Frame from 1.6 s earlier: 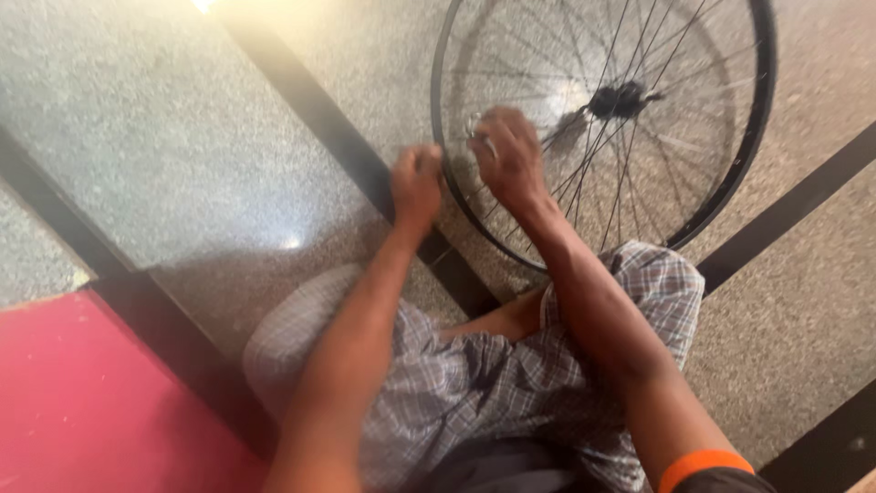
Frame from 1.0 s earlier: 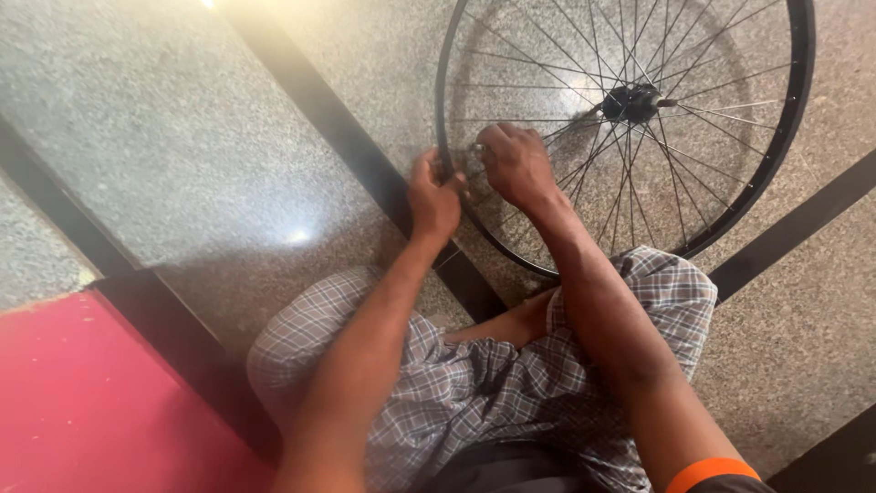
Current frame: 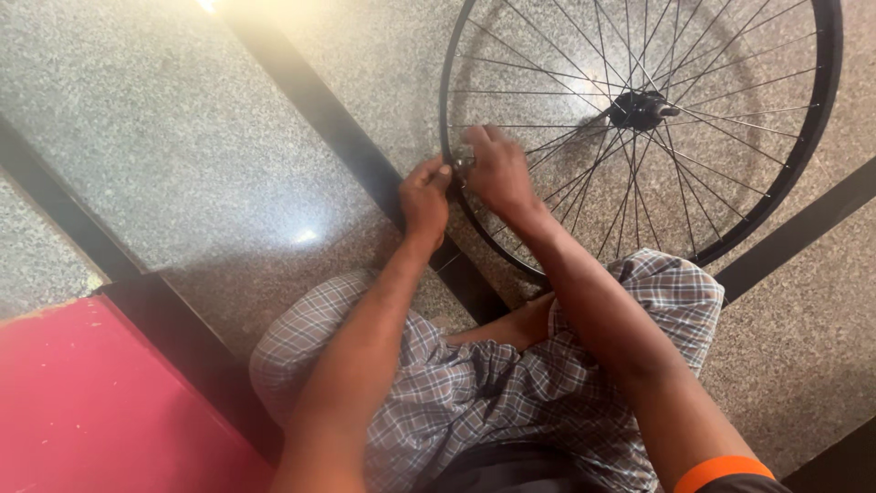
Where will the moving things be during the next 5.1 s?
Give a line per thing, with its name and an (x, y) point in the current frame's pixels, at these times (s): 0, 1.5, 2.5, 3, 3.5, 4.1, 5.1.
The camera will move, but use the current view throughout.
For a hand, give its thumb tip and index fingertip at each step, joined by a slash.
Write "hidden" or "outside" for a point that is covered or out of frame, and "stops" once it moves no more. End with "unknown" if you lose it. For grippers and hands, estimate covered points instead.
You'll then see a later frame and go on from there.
black spoked bicycle wheel: (637, 111) (633, 109) (634, 111) (619, 113) (610, 121) (693, 86) (705, 343)
small metal spoke wrench: (463, 164) (463, 162) (476, 158) (522, 148) (613, 151) (702, 170) hidden
left hand: (448, 170)/(449, 155) (446, 169)/(450, 161) (453, 168)/(453, 155) (461, 179)/(445, 167) (461, 190)/(447, 172) (432, 248)/(412, 222) (522, 304)/(513, 289)
right hand: (463, 149)/(470, 145) (459, 161)/(462, 167) (468, 161)/(479, 158) (507, 134)/(511, 142) (627, 147)/(620, 153) (733, 149)/(703, 162) (705, 386)/(697, 391)

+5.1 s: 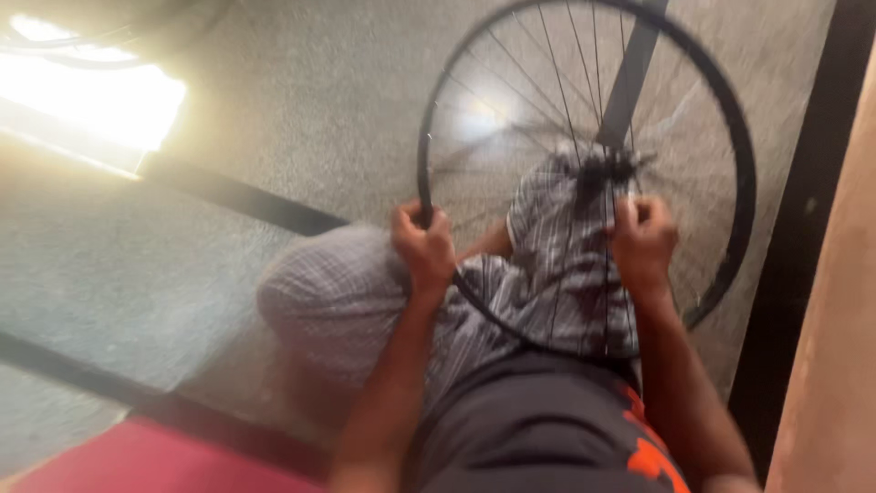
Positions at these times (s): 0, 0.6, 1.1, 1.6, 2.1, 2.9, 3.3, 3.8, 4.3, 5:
black spoked bicycle wheel: (602, 170) (606, 157) (595, 158) (604, 160) (601, 146) (626, 153) (623, 157) (617, 169) (618, 175) (608, 152)
small metal spoke wrench: hidden hidden (450, 214) (461, 210) (468, 211) (486, 221) (483, 217) (485, 226) (473, 236) (457, 251)
left hand: (440, 217)/(428, 209) (416, 215)/(428, 228) (422, 215)/(432, 226) (442, 154)/(429, 134) (444, 145)/(428, 122) (459, 162)/(443, 121) (457, 164)/(446, 127) (454, 157)/(445, 126) (430, 155)/(436, 151) (431, 152)/(416, 121)
right hand: (625, 208)/(624, 215) (558, 195)/(560, 196) (456, 210)/(462, 208) (462, 212)/(471, 213) (473, 210)/(474, 207) (489, 221)/(495, 217) (481, 216)/(487, 215) (488, 226)/(490, 220) (461, 245)/(463, 243) (468, 266)/(454, 244)

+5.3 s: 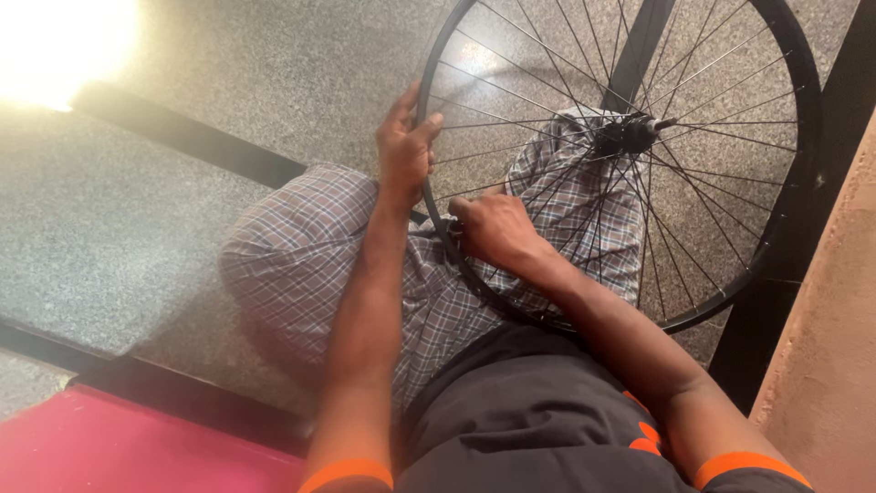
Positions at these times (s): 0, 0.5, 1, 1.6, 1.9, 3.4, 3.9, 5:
black spoked bicycle wheel: (626, 136) (625, 141) (621, 142) (627, 144) (627, 144) (634, 142) (622, 122) (587, 71)
small metal spoke wrench: (456, 226) (481, 215) (476, 218) (468, 221) (472, 220) (446, 183) (443, 154) (399, 109)
left hand: (438, 122)/(423, 82) (447, 117)/(430, 79) (448, 109)/(433, 71) (447, 113)/(435, 76) (448, 113)/(433, 76) (408, 129)/(418, 111) (405, 150)/(419, 160) (383, 96)/(380, 127)
right hand: (466, 224)/(467, 221) (478, 226)/(491, 219) (471, 228)/(482, 215) (465, 232)/(476, 218) (479, 223)/(480, 216) (451, 173)/(456, 175) (446, 159)/(444, 139) (401, 104)/(413, 120)

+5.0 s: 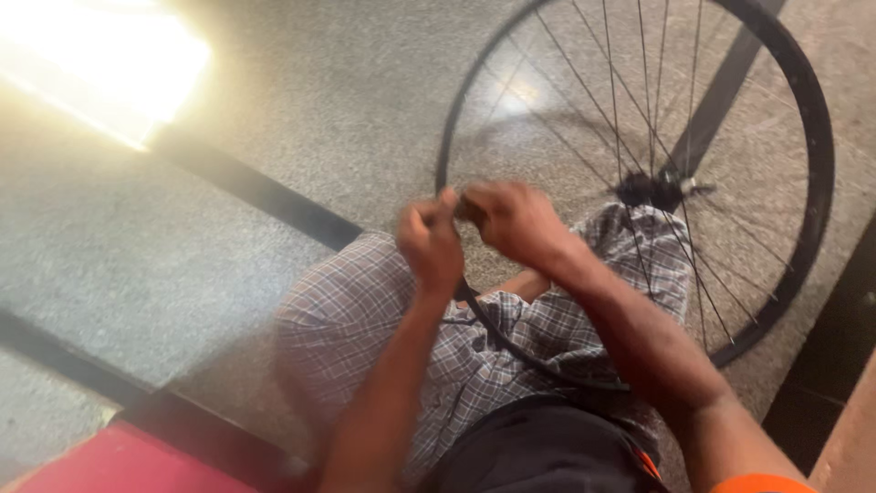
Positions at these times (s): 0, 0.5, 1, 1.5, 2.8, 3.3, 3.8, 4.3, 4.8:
black spoked bicycle wheel: (652, 190) (533, 22) (539, 37) (562, 38) (547, 31) (561, 31) (567, 33) stops
small metal spoke wrench: (465, 207) (376, 119) (407, 115) (415, 122) (417, 113) (424, 117) (433, 95) (431, 107) (406, 98)
left hand: (450, 193)/(443, 218) (358, 110)/(368, 139) (367, 117)/(385, 135) (385, 129)/(395, 139) (392, 124)/(398, 135) (394, 123)/(399, 133) (416, 131)/(402, 126) (416, 135)/(407, 131) (410, 126)/(404, 122)
right hand: (468, 203)/(478, 217) (378, 119)/(386, 121) (413, 112)/(412, 107) (423, 119)/(421, 116) (413, 119)/(418, 108) (426, 115)/(429, 117) (430, 104)/(438, 109) (432, 97)/(434, 105) (400, 112)/(407, 115)

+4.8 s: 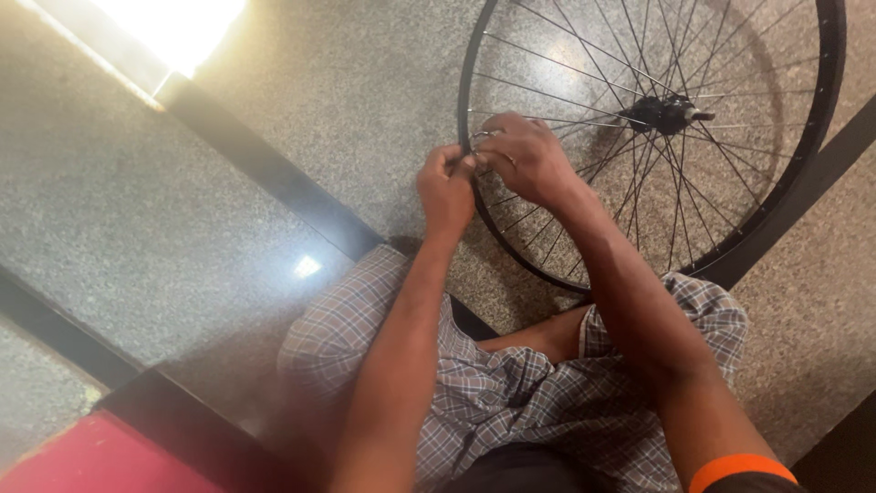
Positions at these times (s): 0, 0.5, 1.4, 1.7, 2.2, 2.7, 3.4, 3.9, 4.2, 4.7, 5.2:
small metal spoke wrench: (485, 136) (491, 135) (500, 134) (495, 136) (490, 138) (500, 147) (475, 147) (477, 150) (476, 118) (492, 123) (481, 139)
left hand: (469, 157)/(464, 151) (462, 152)/(462, 148) (462, 153)/(461, 141) (461, 151)/(459, 140) (461, 148)/(464, 140) (464, 150)/(461, 141) (462, 150)/(462, 142) (463, 153)/(462, 141) (475, 169)/(461, 155) (470, 156)/(452, 129) (472, 158)/(470, 136)
right hand: (476, 149)/(479, 152) (480, 151)/(476, 113) (486, 140)/(500, 137) (481, 144)/(496, 138) (479, 143)/(495, 138) (496, 142)/(497, 143) (471, 140)/(484, 130) (472, 148)/(486, 140) (480, 131)/(477, 117) (499, 122)/(507, 138) (472, 134)/(473, 134)

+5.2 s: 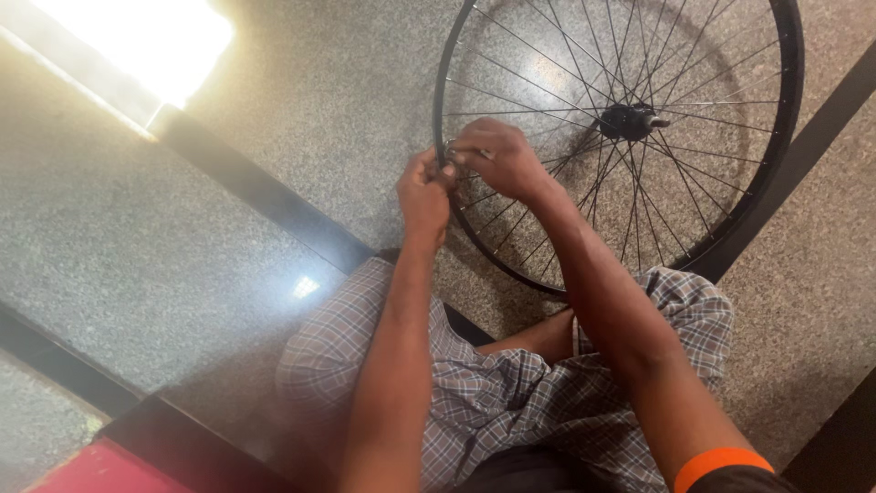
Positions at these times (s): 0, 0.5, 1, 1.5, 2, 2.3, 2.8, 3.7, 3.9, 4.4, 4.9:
right hand: (449, 147)/(449, 148) (448, 168)/(454, 158) (449, 167)/(449, 158) (452, 153)/(465, 146) (443, 145)/(456, 149) (458, 152)/(472, 152) (454, 149)/(464, 144) (453, 146)/(448, 148) (456, 149)/(457, 145) (456, 162)/(461, 151) (447, 168)/(461, 151)

